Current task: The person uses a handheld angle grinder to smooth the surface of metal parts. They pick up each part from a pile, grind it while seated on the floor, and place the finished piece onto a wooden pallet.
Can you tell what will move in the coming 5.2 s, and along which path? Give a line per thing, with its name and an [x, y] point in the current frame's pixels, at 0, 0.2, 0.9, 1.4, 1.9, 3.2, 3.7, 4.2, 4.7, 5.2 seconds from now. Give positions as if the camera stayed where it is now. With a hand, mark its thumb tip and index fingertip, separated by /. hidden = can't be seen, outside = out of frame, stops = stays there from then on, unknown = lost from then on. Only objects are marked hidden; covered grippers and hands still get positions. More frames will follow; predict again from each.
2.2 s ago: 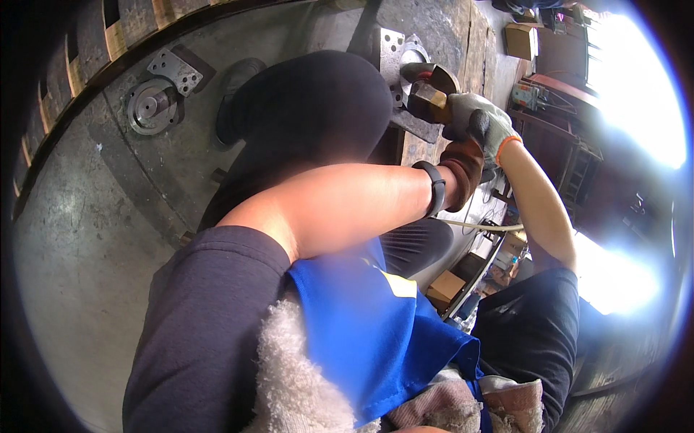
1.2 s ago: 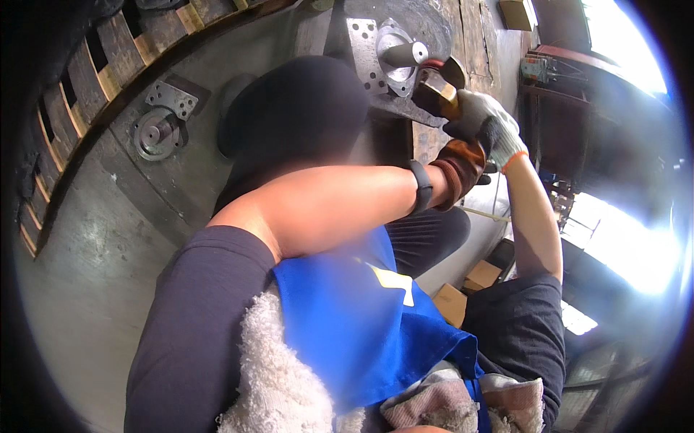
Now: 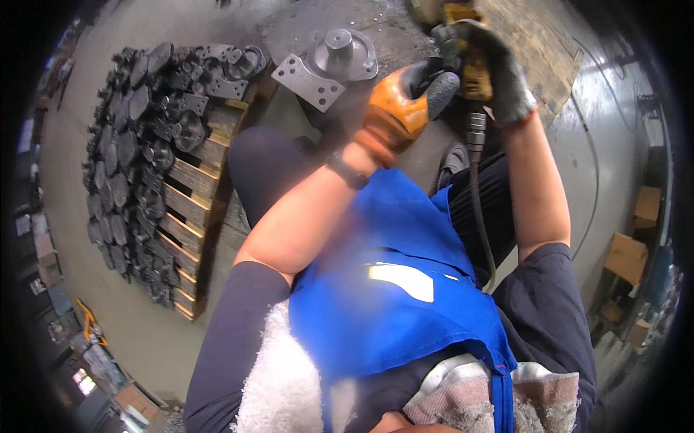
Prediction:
yellow pneumatic angle grinder: [470, 49] [542, 71] [551, 101] [544, 96] [537, 115] [525, 112] [510, 105] [470, 103] [435, 105] [464, 95]
metal part with shaft and drilled plate: [331, 64] [331, 64] [324, 55] [303, 41] [293, 67] [319, 68] [332, 74] [379, 73] [360, 72] [360, 72]
left hand: [457, 87]/[440, 71] [374, 93]/[341, 60] [308, 96]/[307, 65] [275, 52]/[283, 21] [264, 103]/[264, 62] [304, 85]/[293, 46] [332, 87]/[319, 57] [385, 56]/[361, 55] [456, 140]/[451, 131] [481, 126]/[471, 137]
right hand: [473, 30]/[448, 27] [569, 75]/[533, 43] [571, 107]/[553, 82] [548, 99]/[529, 75] [534, 106]/[519, 78] [530, 95]/[501, 80] [517, 87]/[481, 93] [479, 94]/[456, 88] [424, 106]/[411, 106] [457, 91]/[447, 93]

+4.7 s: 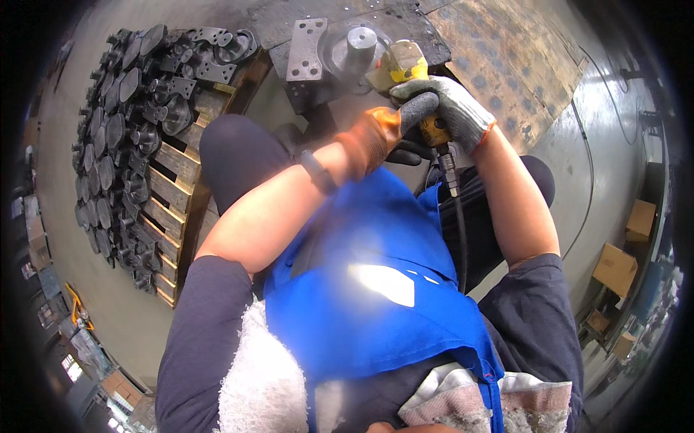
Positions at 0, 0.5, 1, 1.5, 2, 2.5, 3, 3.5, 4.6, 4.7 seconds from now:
yellow pneumatic angle grinder: [419, 92] [450, 82] [459, 63] [495, 74] [481, 84] [383, 72] [342, 47] [369, 48] stops
metal part with shaft and drilled plate: [342, 54] [342, 54] [351, 57] [366, 44] [356, 33] stops
left hand: [438, 129]/[435, 120] [464, 114]/[455, 127] [344, 58]/[306, 46] [375, 36]/[357, 13] [417, 106]/[406, 107] [407, 132]/[411, 99] [385, 82]/[373, 73] [406, 90]/[402, 84] [432, 91]/[426, 92] [432, 91]/[425, 91]
right hand: [407, 92]/[394, 93] [442, 78]/[432, 80] [461, 56]/[441, 55] [492, 58]/[477, 53] [474, 80]/[457, 81] [370, 99]/[363, 92] [336, 58]/[332, 58] [358, 63]/[354, 61] [354, 76]/[351, 72] [354, 77]/[350, 72]

